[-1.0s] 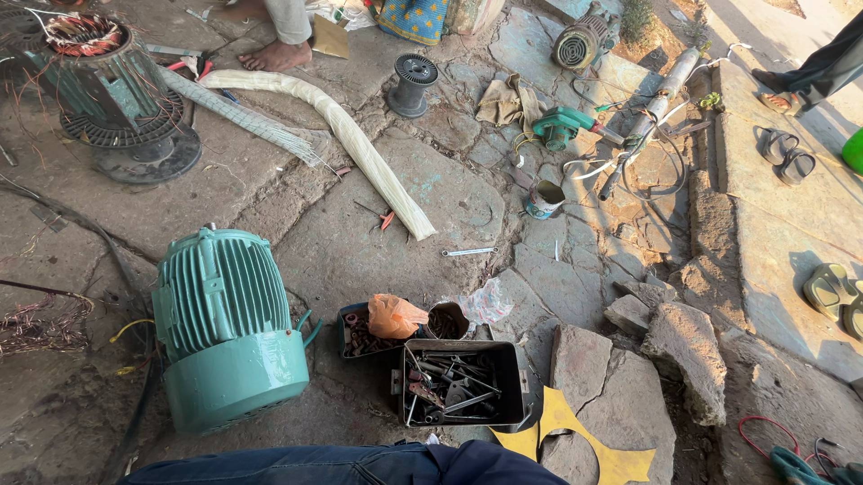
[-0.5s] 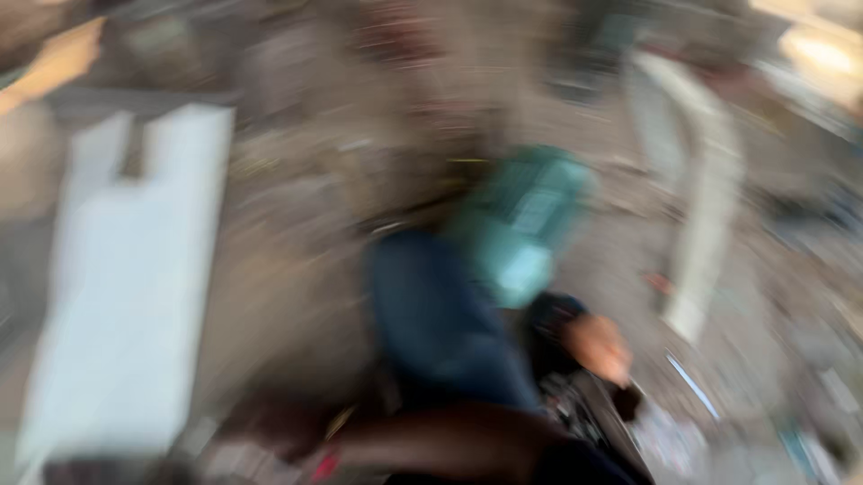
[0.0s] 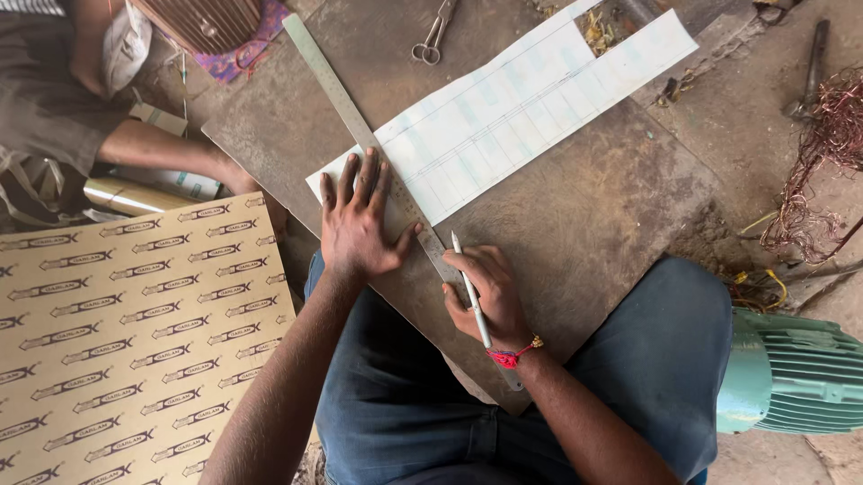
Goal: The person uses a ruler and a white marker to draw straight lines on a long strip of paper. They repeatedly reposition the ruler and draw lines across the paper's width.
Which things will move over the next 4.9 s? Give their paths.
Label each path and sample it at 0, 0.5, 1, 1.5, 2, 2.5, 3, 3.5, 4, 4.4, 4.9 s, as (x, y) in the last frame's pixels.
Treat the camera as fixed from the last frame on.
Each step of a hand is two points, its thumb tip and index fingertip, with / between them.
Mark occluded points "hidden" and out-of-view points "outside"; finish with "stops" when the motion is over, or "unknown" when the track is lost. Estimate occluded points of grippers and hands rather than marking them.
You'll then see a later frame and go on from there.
long steel ruler: (403, 201) (395, 196) (393, 193) (397, 200) (393, 194) (387, 191) (385, 192) (376, 212) (372, 241) (374, 236) (372, 229)
white marker pen: (471, 290) (465, 290) (465, 290) (463, 287) (471, 252) (437, 204) (441, 195) (436, 305) (433, 324) stops
left hand: (417, 229)/(381, 159) (411, 229)/(375, 163) (411, 228)/(375, 163) (409, 230)/(374, 162) (407, 227)/(371, 159) (405, 228)/(368, 160) (404, 229)/(367, 161) (385, 221)/(356, 176) (376, 241)/(353, 202) (376, 238)/(346, 192) (379, 247)/(353, 192)
right hand: (447, 288)/(446, 256) (442, 288)/(441, 255) (441, 289)/(440, 255) (432, 287)/(439, 251) (442, 234)/(435, 231) (404, 192)/(401, 184) (404, 184)/(400, 190) (409, 303)/(409, 267) (411, 318)/(407, 288) (409, 309)/(405, 279) (407, 311)/(405, 282)

